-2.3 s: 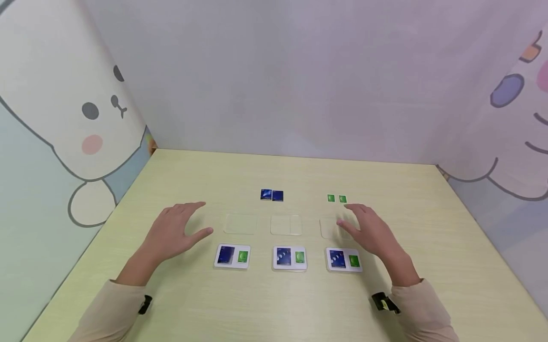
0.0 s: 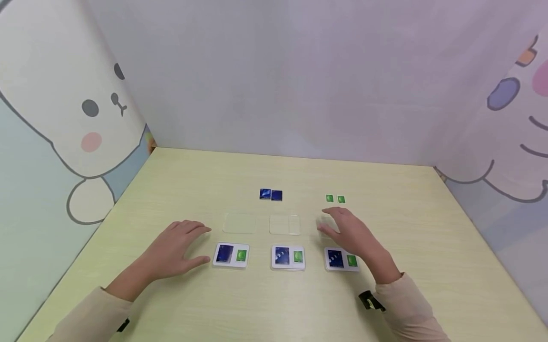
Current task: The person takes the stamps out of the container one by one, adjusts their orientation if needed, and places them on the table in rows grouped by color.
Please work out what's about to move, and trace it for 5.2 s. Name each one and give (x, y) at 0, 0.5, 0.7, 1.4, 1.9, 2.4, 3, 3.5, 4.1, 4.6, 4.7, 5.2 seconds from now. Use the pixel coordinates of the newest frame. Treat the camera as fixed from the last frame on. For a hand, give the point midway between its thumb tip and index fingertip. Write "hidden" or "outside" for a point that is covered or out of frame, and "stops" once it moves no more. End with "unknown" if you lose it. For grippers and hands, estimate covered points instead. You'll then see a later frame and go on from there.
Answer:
left hand: (207, 247) (209, 248) (210, 249) (216, 253) (218, 255) stops
right hand: (323, 222) (317, 223) (315, 224) (310, 223) (302, 227) (294, 231) (282, 233) (275, 233) (263, 232) (254, 235) (253, 234) (249, 237)

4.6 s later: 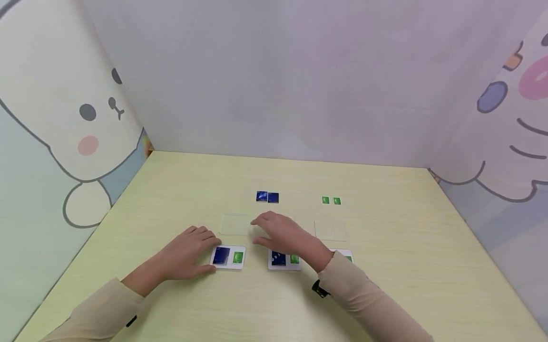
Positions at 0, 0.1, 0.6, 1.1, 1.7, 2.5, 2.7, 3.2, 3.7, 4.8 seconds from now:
right hand: (251, 236) (250, 236) (246, 238) (242, 239) (239, 242) (232, 247) (230, 248) (227, 252) (224, 255) (221, 256)

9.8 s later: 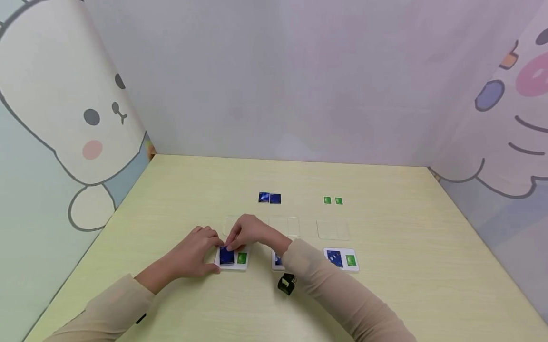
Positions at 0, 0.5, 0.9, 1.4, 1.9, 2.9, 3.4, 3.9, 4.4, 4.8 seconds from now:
dark blue stamp: (226, 256) (228, 249) (230, 245) (231, 243) (235, 238) (241, 230) (242, 226) (244, 224) (247, 220) (246, 220)
right hand: (225, 251) (228, 245) (230, 240) (230, 238) (235, 234) (241, 226) (243, 222) (244, 219) (247, 215) (247, 215)

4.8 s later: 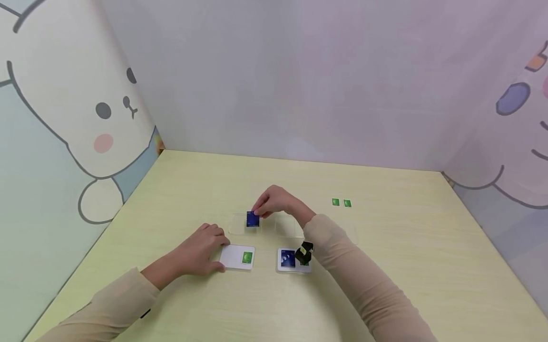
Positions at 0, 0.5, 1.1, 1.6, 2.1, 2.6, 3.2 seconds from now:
dark blue stamp: (253, 219) (253, 216) (253, 211) (253, 206) (252, 204) (254, 202) (255, 199)
right hand: (253, 215) (254, 211) (254, 206) (255, 202) (254, 200) (254, 199) (257, 195)

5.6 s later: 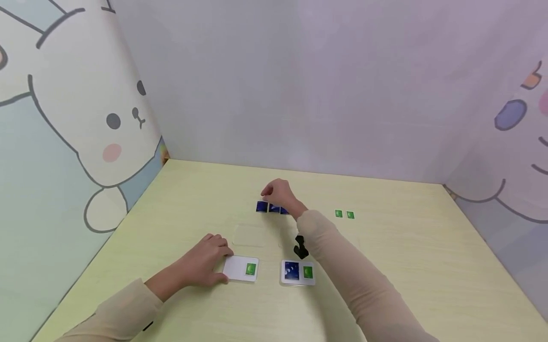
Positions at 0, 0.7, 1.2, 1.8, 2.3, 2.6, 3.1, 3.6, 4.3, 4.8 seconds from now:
right hand: (262, 198) (264, 203) (259, 207) (259, 216) (259, 221) (257, 225) (256, 229) (255, 236) (254, 242) (252, 247)

